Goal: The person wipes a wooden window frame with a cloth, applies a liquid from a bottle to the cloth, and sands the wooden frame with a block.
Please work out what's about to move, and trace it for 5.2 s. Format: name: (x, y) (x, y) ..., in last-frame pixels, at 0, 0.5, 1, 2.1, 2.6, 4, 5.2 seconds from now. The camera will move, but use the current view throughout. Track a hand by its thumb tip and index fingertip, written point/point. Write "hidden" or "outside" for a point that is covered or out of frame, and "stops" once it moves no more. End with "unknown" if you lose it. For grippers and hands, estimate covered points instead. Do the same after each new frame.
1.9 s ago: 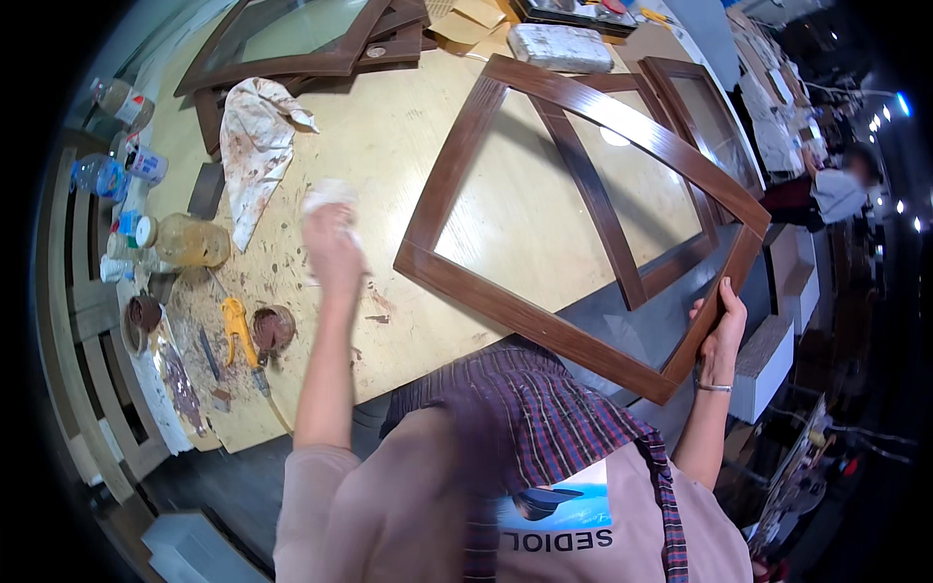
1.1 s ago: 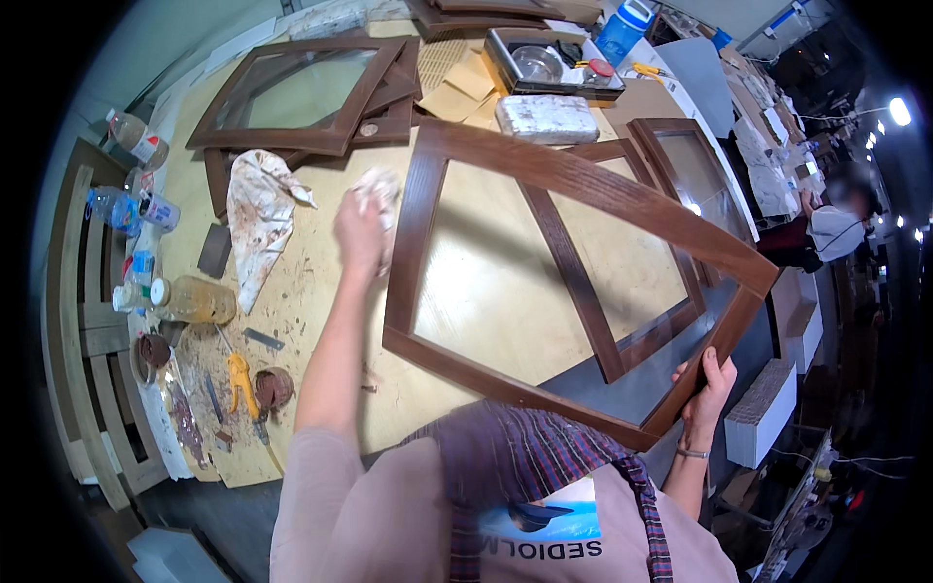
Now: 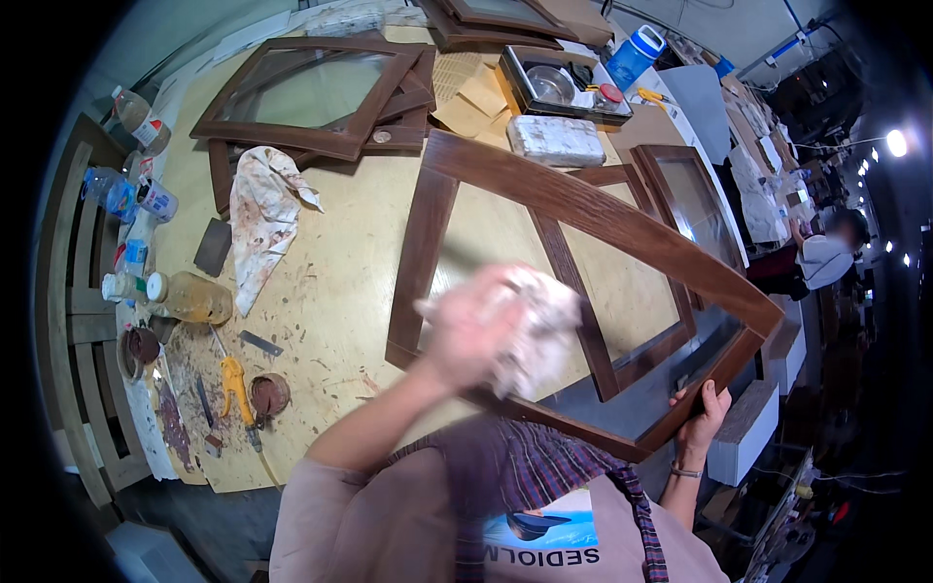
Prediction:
wooden window frame with glass pane: (571, 291) (561, 280) (566, 280) (564, 295) (560, 310) stops
stained white wiping cloth: (513, 328) (306, 301) stops
small sanding block: (213, 445) (213, 445) (213, 445) (213, 445) hidden (420, 213) (415, 203)
left hand: (521, 307)/(531, 279) (334, 328)/(328, 313) (196, 454)/(189, 456) (342, 243)/(340, 238) (492, 225)/(493, 223) (440, 206)/(423, 187) (441, 202)/(427, 185)
right hand: (712, 379)/(704, 377) (722, 364)/(705, 366) (736, 344)/(717, 347) (715, 381)/(705, 381) (708, 390)/(695, 390) (722, 408)/(713, 401) (720, 407)/(712, 400)

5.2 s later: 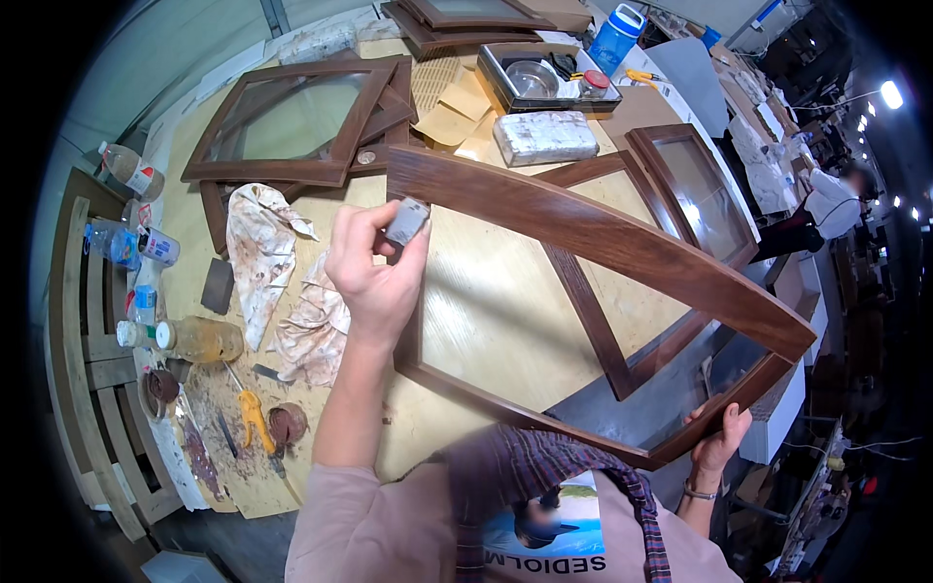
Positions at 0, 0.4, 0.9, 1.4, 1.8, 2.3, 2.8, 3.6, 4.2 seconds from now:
wooden window frame with glass pane: (566, 313) (567, 314) (568, 313) (573, 306) (571, 322) (565, 325) (566, 325) (563, 292) (575, 293)
small sanding block: (407, 222) (408, 237) (404, 225) (389, 231) (375, 242) (395, 250) (407, 229) (213, 397) (223, 431)
left hand: (421, 226)/(402, 212) (415, 238)/(404, 221) (411, 233)/(398, 216) (366, 237)/(388, 210) (367, 254)/(361, 216) (398, 266)/(370, 230) (402, 244)/(400, 219) (217, 395)/(209, 388) (339, 313)/(329, 283)
right hand: (737, 402)/(728, 394) (736, 405)/(729, 395) (737, 407)/(730, 395) (739, 400)/(728, 391) (729, 399)/(723, 382) (727, 400)/(721, 383) (731, 405)/(723, 388) (740, 379)/(729, 375) (738, 377)/(730, 374)

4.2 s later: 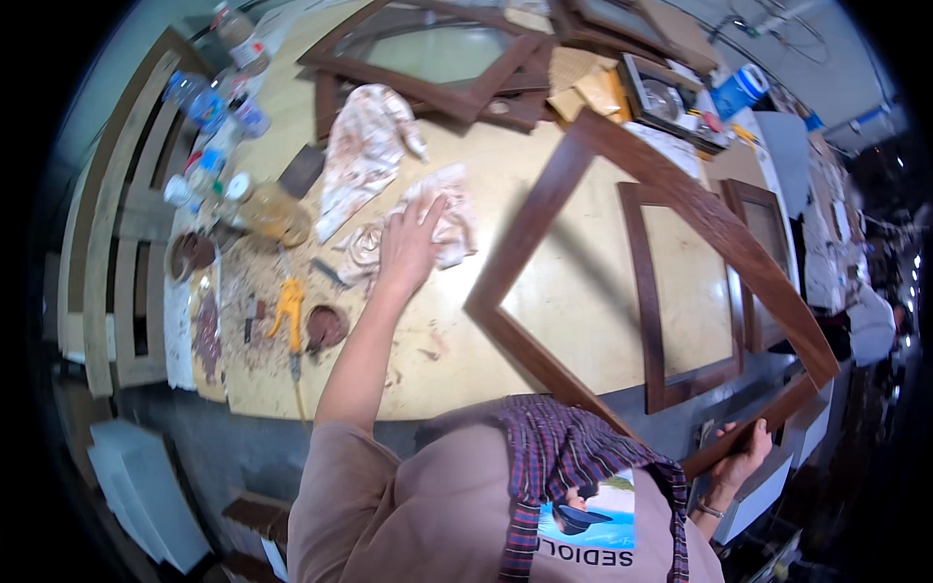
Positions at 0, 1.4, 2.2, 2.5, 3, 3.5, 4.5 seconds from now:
wooden window frame with glass pane: (649, 299) (654, 308) (631, 301) (631, 310) (637, 319) (678, 330) (674, 368)
stained white wiping cloth: (415, 226) (612, 383) (437, 262) (464, 293) (736, 291) (418, 81) (651, 197)
left hand: (426, 236)/(429, 204) (602, 423)/(615, 420) (459, 289)/(470, 279) (485, 320)/(502, 315) (756, 350)/(792, 351) (427, 96)/(432, 83) (779, 263)/(770, 241)
right hand: (763, 421)/(755, 418) (772, 376)/(741, 360) (760, 337)/(734, 340) (756, 353)/(733, 356) (760, 392)/(730, 374) (761, 400)/(726, 392) (739, 451)/(709, 423)

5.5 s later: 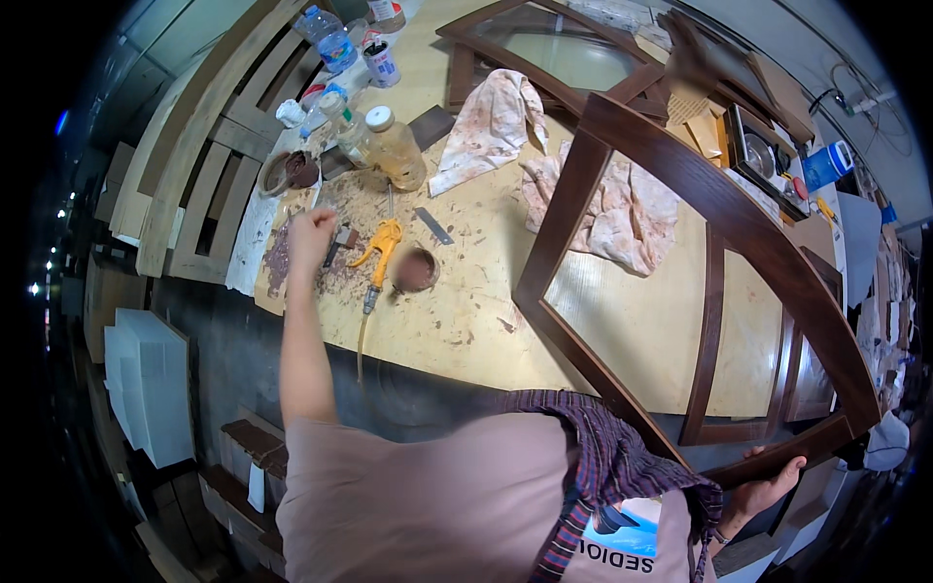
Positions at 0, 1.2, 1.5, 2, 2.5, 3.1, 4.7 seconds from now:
wooden window frame with glass pane: (682, 309) (745, 371) (745, 382) (745, 376) (743, 375) (712, 335) (728, 342)
stained white wiping cloth: (609, 208) (609, 208) (609, 208) (609, 208) (609, 208) (609, 208) (868, 321)
small sanding block: (344, 236) (872, 431) (880, 435) (869, 428) (868, 391) (588, 156) hidden
left hand: (332, 217)/(332, 218) (867, 406)/(881, 431) (877, 409)/(891, 436) (865, 407)/(878, 422) (861, 375)/(877, 386) (553, 133)/(563, 119) (832, 350)/(855, 331)
right hand: (805, 460)/(785, 445) (764, 445)/(748, 442) (761, 451)/(746, 444) (765, 449)/(745, 441) (771, 451)/(748, 446) (777, 427)/(753, 426) (783, 431)/(757, 424)

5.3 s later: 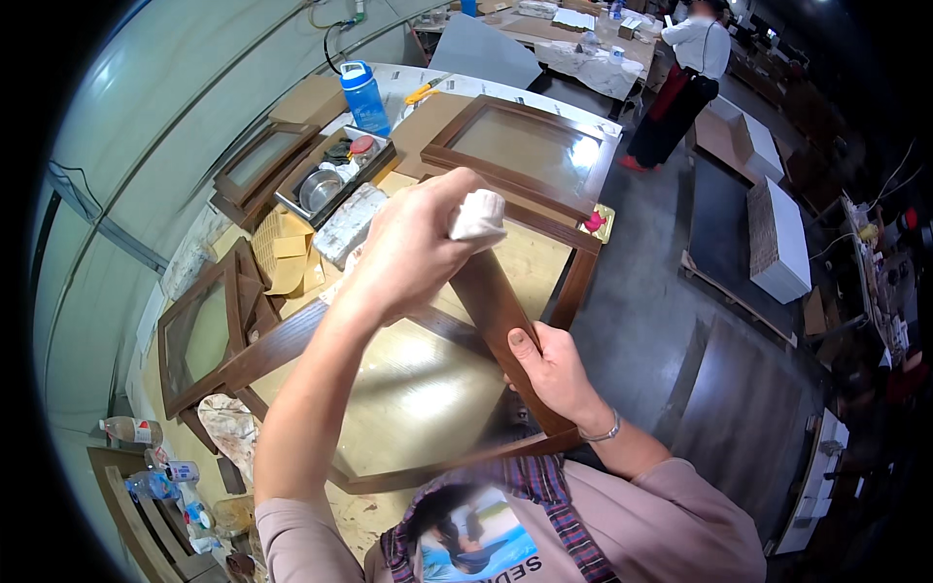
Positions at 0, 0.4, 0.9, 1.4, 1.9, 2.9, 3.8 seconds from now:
wooden window frame with glass pane: (408, 376) (412, 377) (425, 369) (425, 369) (409, 380) (420, 380) (490, 297)
stained white wiping cloth: (459, 226) (416, 183) (221, 364) (264, 451) stops
left hand: (479, 216)/(465, 192) (443, 185)/(434, 175) (226, 362)/(224, 351) (316, 446)/(305, 435) (333, 468)/(338, 462) (407, 492)/(413, 481) (397, 351)/(396, 365)
right hand: (513, 331)/(510, 355) (511, 337)/(515, 357) (517, 311)/(516, 346) (526, 305)/(517, 326) (548, 334)/(540, 349) (561, 322)/(553, 335) (615, 301)/(601, 315)

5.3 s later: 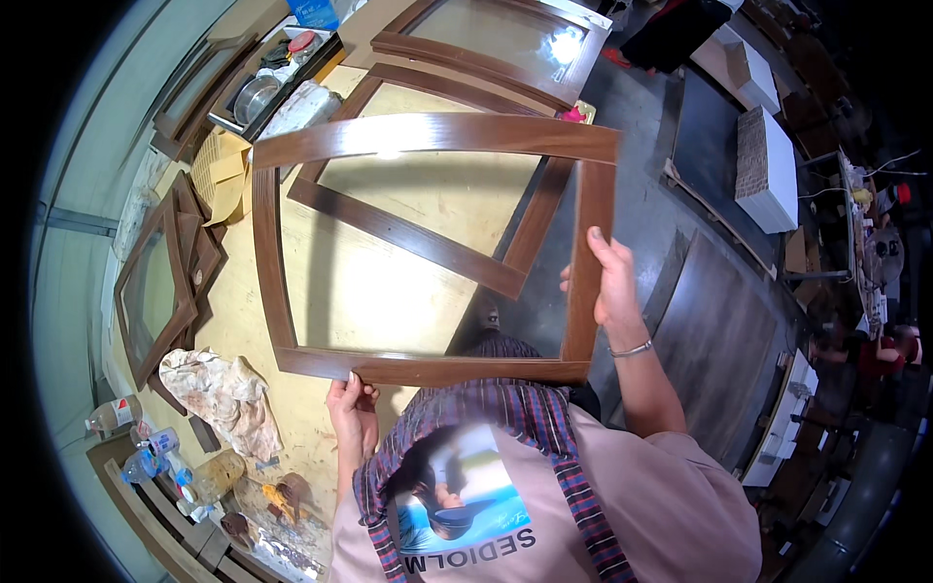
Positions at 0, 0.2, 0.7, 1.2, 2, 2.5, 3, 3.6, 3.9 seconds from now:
wooden window frame with glass pane: (426, 251) (404, 269) (342, 312) (374, 291) (442, 188) (437, 182) (427, 174) (435, 174) (435, 174)
left hand: (354, 375)/(353, 368) (345, 394)/(347, 392) (297, 426)/(306, 428) (297, 387)/(302, 398) (336, 233)/(337, 248) (335, 222)/(343, 242) (268, 250)/(275, 252) (226, 221)/(221, 218) (239, 226)/(231, 222)
right hand: (591, 227)/(578, 234) (542, 224)/(532, 238) (436, 264)/(431, 278) (495, 258)/(489, 269) (572, 193)/(560, 203) (556, 187)/(545, 196) (548, 198)/(560, 231) (556, 216)/(558, 249) (545, 205)/(553, 226)

